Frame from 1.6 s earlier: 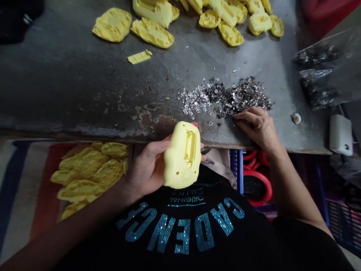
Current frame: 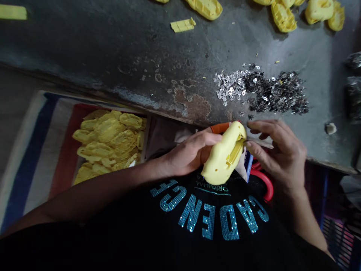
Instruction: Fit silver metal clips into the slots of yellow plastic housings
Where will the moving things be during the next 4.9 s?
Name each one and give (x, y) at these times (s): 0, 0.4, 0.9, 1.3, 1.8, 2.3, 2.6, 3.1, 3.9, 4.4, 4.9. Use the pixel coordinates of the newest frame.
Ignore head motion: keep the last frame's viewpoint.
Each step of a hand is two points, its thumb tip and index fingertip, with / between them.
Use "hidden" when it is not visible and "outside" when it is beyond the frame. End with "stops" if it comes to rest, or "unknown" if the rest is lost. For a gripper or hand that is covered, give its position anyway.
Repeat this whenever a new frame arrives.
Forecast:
yellow plastic housing: (225, 154) (231, 162) (232, 159) (219, 141) (201, 117) (216, 131) (221, 140) (221, 149) (221, 151) (229, 149) (225, 148)
silver metal clip: hidden hidden hidden hidden (252, 108) (246, 126) (238, 136) (232, 138) (232, 141) hidden hidden
left hand: (227, 135)/(241, 126) (228, 179)/(241, 141) (213, 163)/(230, 134) unknown
right hand: (244, 143)/(244, 127) (240, 153)/(244, 141) (241, 149)/(243, 141) (247, 129)/(242, 127) (252, 116)/(249, 113) (245, 130)/(245, 126) (239, 142)/(240, 138) (236, 148)/(226, 144) (241, 151)/(229, 145) (233, 149)/(235, 118) (229, 146)/(239, 117)

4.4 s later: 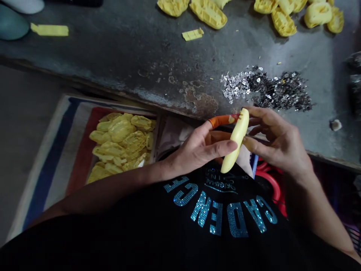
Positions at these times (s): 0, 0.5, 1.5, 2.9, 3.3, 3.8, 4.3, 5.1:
yellow plastic housing: (236, 140) (232, 139) (193, 109) (220, 142) (224, 144) (223, 141) (221, 141) (220, 143)
left hand: (237, 142)/(238, 122) (226, 153)/(233, 134) (187, 111)/(197, 95) (214, 122)/(237, 135) (220, 124)/(240, 128) (220, 129)/(229, 127) (214, 125)/(231, 127) (212, 125)/(237, 129)
right hand: (239, 140)/(240, 112) (235, 139)/(245, 109) (236, 131)/(233, 128) (237, 133)/(232, 131) (237, 134)/(243, 131) (231, 132)/(241, 131) (235, 127)/(236, 129) (236, 135)/(233, 133)

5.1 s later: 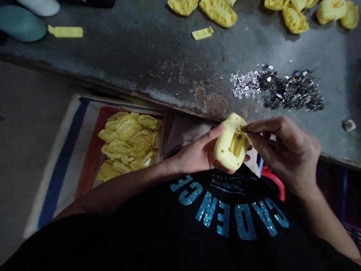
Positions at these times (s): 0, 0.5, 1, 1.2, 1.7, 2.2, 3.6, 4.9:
yellow plastic housing: (218, 11) (218, 11) (218, 11) (218, 11) (218, 11) (218, 11) (218, 11) (221, 138)
left hand: (225, 125)/(248, 129) (222, 125)/(247, 130) (226, 131)/(242, 125) (228, 130)/(248, 128) (231, 132)/(244, 134) (229, 130)/(244, 130) (231, 150)/(235, 133) (207, 136)/(221, 118)
right hand: (249, 135)/(247, 133) (246, 140)/(242, 138) (239, 138)/(246, 142) (240, 139)/(250, 142) (243, 138)/(250, 139) (242, 135)/(248, 137) (239, 140)/(247, 113) (229, 141)/(224, 142)

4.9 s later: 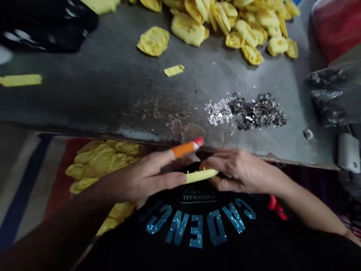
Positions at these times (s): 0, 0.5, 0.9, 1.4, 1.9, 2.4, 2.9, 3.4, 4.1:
yellow plastic housing: (200, 175) (203, 152) (200, 151) (211, 152) (218, 155) (219, 156) (214, 153) (204, 127) (201, 123)
silver metal clip: hidden hidden hidden hidden hidden (258, 140) (264, 139) (270, 140) (261, 138)
left hand: (187, 175)/(200, 150) (194, 144)/(208, 140) (187, 135)/(210, 141) (198, 139)/(219, 145) (206, 141)/(223, 147) (204, 140)/(224, 148) (198, 142)/(215, 145) (204, 141)/(191, 111) (254, 146)/(249, 138)
right hand: (208, 176)/(204, 176) (234, 133)/(230, 132) (245, 129)/(241, 127) (251, 142)/(249, 139) (254, 143)/(255, 144) (261, 141)/(258, 140) (267, 142)/(264, 141) (271, 143)/(269, 135) (262, 142)/(258, 134)

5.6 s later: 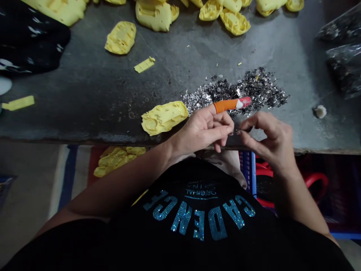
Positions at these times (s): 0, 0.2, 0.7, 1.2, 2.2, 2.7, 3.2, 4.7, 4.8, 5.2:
yellow plastic housing: (165, 117) (165, 117) (165, 117) (165, 117) (195, 161) (206, 162) (191, 173) (186, 179) stops
silver metal clip: (237, 132) (236, 130) (243, 135) hidden hidden hidden hidden (206, 149) stops
left hand: (236, 134)/(233, 126) (235, 134)/(238, 116) (240, 138)/(237, 134) (197, 124)/(195, 108) (190, 152)/(200, 132) (200, 167)/(207, 138) (182, 171)/(212, 158) (189, 147)/(218, 147) unknown
right hand: (236, 131)/(241, 134) (236, 132)/(240, 131) (241, 126)/(244, 128) (259, 128)/(256, 127) (206, 147)/(208, 141) (221, 147)/(217, 137) (218, 166)/(215, 150) (215, 157)/(199, 156) stops

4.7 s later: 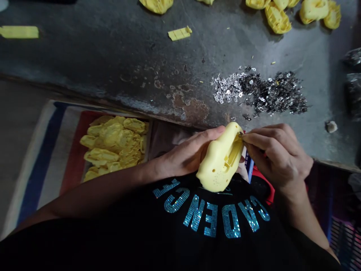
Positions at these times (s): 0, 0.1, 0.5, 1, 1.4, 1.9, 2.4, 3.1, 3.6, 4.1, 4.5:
yellow plastic housing: (221, 157) (220, 158) (220, 158) (229, 149) (227, 160) (217, 145) (207, 132) (221, 149) (222, 148) (221, 144) (224, 148)
silver metal clip: hidden hidden hidden hidden hidden hidden (232, 130) (236, 139) (231, 138) hidden hidden
right hand: (244, 144)/(238, 138) (245, 145)/(238, 137) (244, 145)/(238, 136) (237, 148)/(242, 137) (238, 152)/(246, 144) (228, 131)/(227, 129) (235, 133)/(235, 129) (239, 146)/(233, 146) (238, 145)/(228, 145) (242, 140)/(236, 134) (227, 146)/(233, 119)

